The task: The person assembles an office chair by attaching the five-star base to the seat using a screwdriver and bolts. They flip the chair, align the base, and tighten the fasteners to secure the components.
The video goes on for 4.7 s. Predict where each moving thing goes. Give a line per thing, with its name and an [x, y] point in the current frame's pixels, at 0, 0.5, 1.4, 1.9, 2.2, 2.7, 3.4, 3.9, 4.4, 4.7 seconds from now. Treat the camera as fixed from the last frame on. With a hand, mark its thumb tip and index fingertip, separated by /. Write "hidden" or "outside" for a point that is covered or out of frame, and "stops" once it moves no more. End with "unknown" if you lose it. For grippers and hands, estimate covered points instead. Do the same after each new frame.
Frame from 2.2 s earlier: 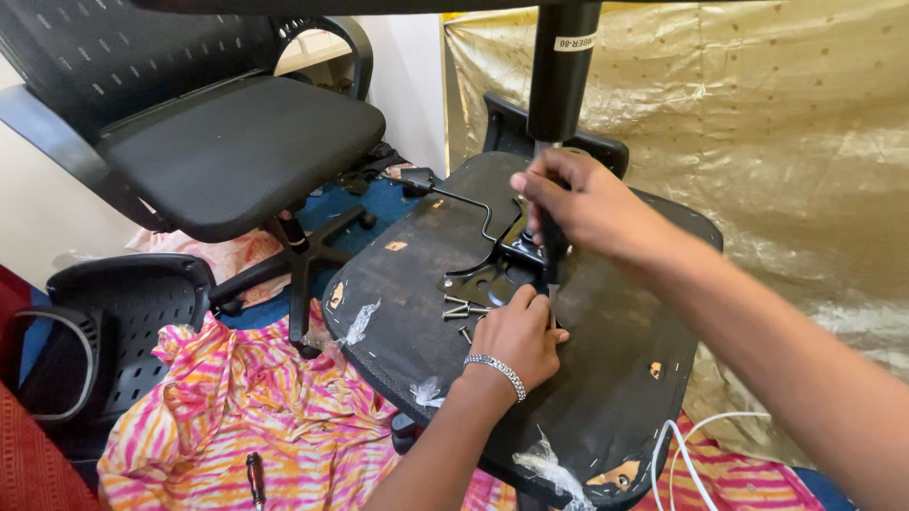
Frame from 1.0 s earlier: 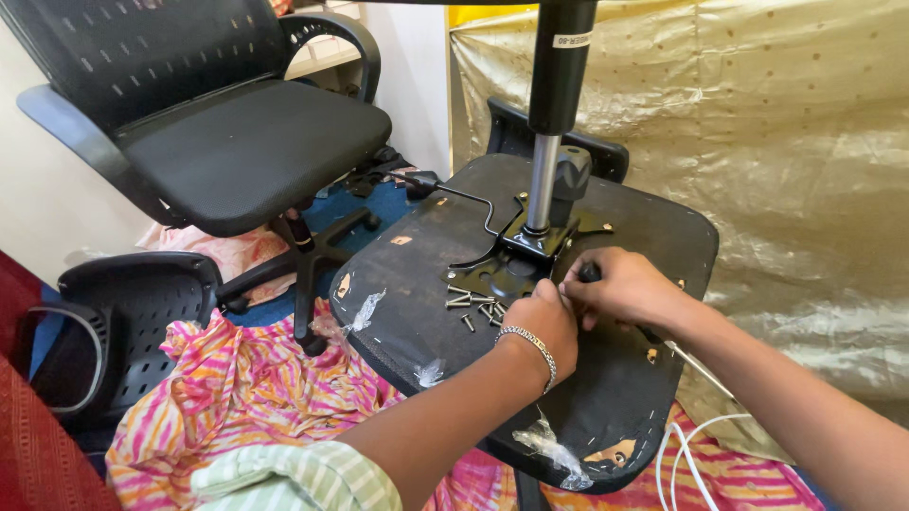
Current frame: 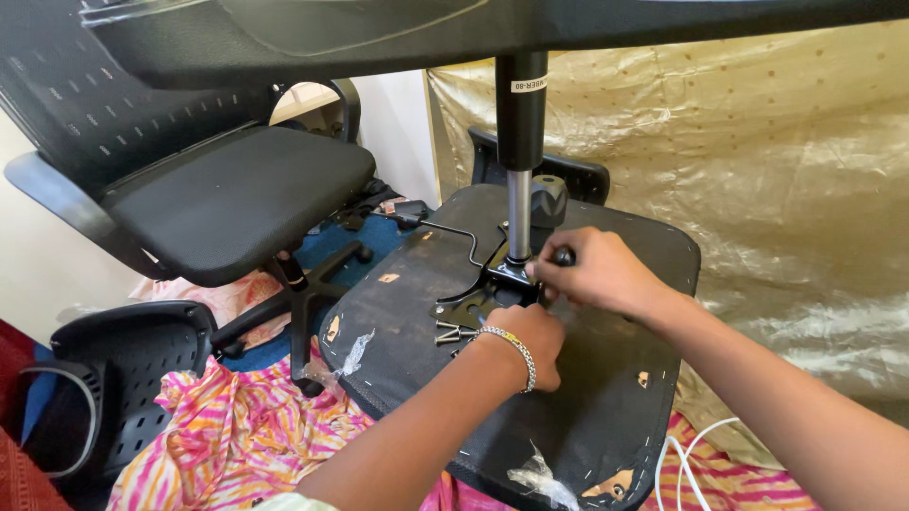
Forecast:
black-handled screwdriver: [589, 277] [572, 304] [566, 306] [567, 306] [565, 309] [564, 309] [576, 278] [551, 295] [556, 281] [548, 295]
left hand: [543, 372]/[537, 347] [541, 371]/[535, 334] [537, 359]/[529, 342] [539, 364]/[539, 343] [551, 354]/[533, 344] [522, 368]/[540, 346] [544, 354]/[526, 347] [530, 359]/[535, 349] stops
right hand: [531, 269]/[543, 275] [548, 308]/[552, 311] [541, 312]/[559, 321] [543, 311]/[557, 319] [540, 315]/[553, 321] [540, 316]/[553, 321] [518, 210]/[550, 251] [532, 209]/[555, 255] [548, 192]/[565, 241] [537, 206]/[558, 253]

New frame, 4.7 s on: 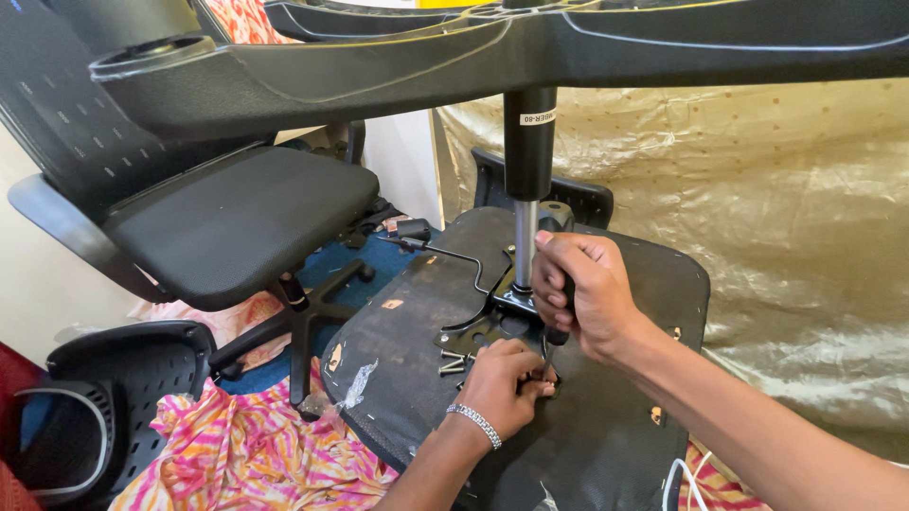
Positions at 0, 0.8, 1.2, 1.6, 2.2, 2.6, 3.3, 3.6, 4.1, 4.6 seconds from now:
black-handled screwdriver: [558, 326] [579, 306] [570, 324] [569, 332] [567, 331] [565, 331] [566, 331] [564, 332] [566, 337] [578, 337]
left hand: [546, 388]/[544, 381] [554, 386]/[546, 376] [549, 379]/[545, 366] [557, 376]/[549, 361] [566, 378]/[547, 370] [562, 378]/[552, 368] [561, 385]/[544, 358] [563, 371]/[547, 369] [560, 381]/[550, 373] [557, 384]/[556, 369]
right hand: [546, 235]/[568, 283] [556, 219]/[577, 265] [547, 339]/[568, 337] [540, 338]/[561, 339] [543, 339]/[564, 347] [541, 338]/[563, 346] [547, 339]/[557, 344] [540, 339]/[567, 353] [542, 344]/[565, 350] [560, 347]/[568, 350]

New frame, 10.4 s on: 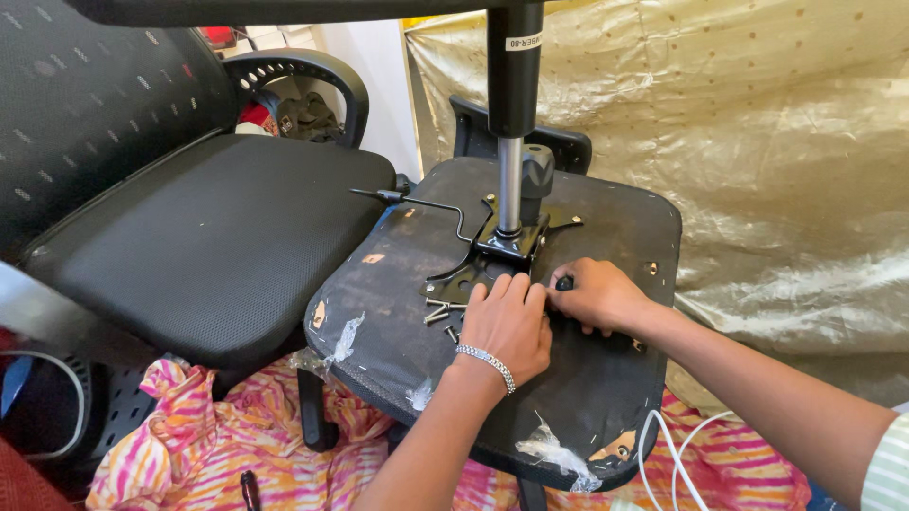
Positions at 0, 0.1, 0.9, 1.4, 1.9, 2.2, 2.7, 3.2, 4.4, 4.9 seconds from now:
black-handled screwdriver: [565, 285] [565, 286] [532, 225] [482, 210] [452, 204] [414, 208] [413, 214] [414, 214] [412, 210] [406, 218]
left hand: [540, 324]/[537, 306] [541, 321]/[537, 307] [452, 240]/[452, 235] [448, 295]/[448, 270] [412, 296]/[426, 281] [425, 292]/[424, 281] [428, 287]/[418, 289] stops
right hand: [551, 296]/[556, 303] [548, 297]/[555, 305] [497, 221]/[486, 199] [466, 227]/[469, 183] [445, 192]/[447, 145] [406, 199]/[404, 154] [406, 212]/[399, 170] [402, 206]/[400, 163] [384, 186]/[402, 176] [370, 165]/[379, 186]

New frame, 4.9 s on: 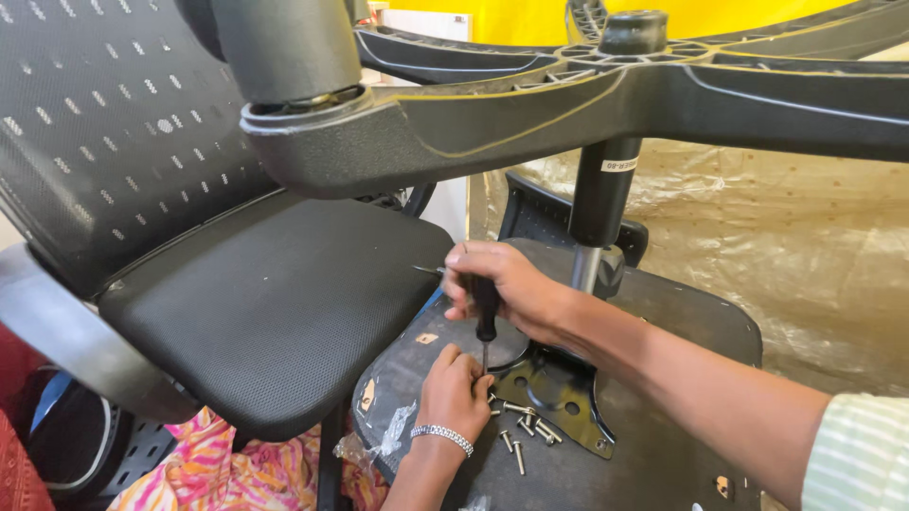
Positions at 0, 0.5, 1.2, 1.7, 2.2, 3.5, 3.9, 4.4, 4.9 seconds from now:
black-handled screwdriver: [486, 315] [490, 318] [486, 322] [484, 328] [490, 324] [484, 333] [490, 326] [479, 326] [460, 317]
right hand: [454, 259]/[461, 280] [466, 260]/[474, 277] [459, 289]/[486, 264] [445, 283]/[474, 257] [459, 303]/[473, 268] [474, 323]/[450, 300] [474, 283]/[486, 264] [454, 281]/[459, 276] [445, 296]/[421, 267]

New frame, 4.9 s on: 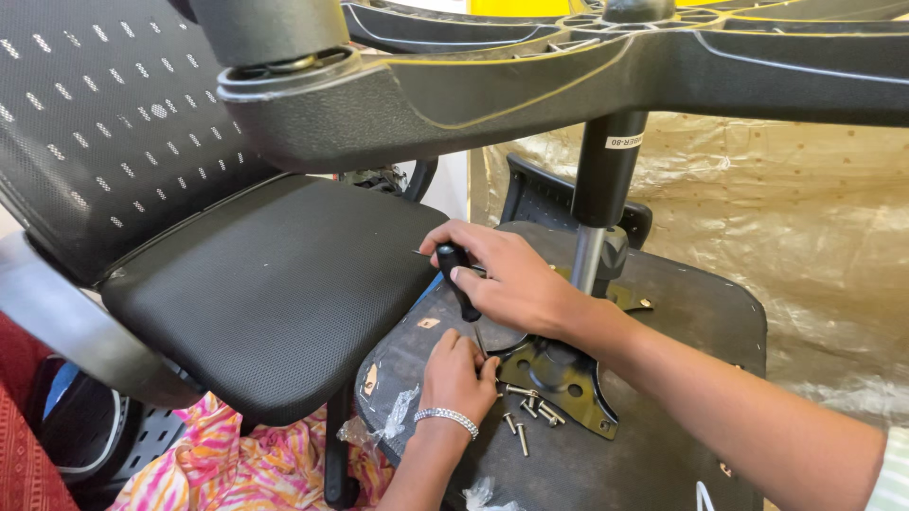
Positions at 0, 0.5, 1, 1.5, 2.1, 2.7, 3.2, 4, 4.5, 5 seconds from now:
black-handled screwdriver: [463, 295] [514, 256] [512, 343] [508, 348] [509, 344] [509, 345] [508, 345] [508, 343] [508, 345] [527, 266]
right hand: [449, 274]/[425, 245] [484, 252]/[492, 198] [503, 359]/[508, 331] [510, 362]/[510, 338] [511, 359]/[515, 339] [512, 359]/[514, 338] [511, 358]/[514, 337] [510, 359]/[514, 337] [502, 358]/[510, 334] [541, 248]/[559, 226]

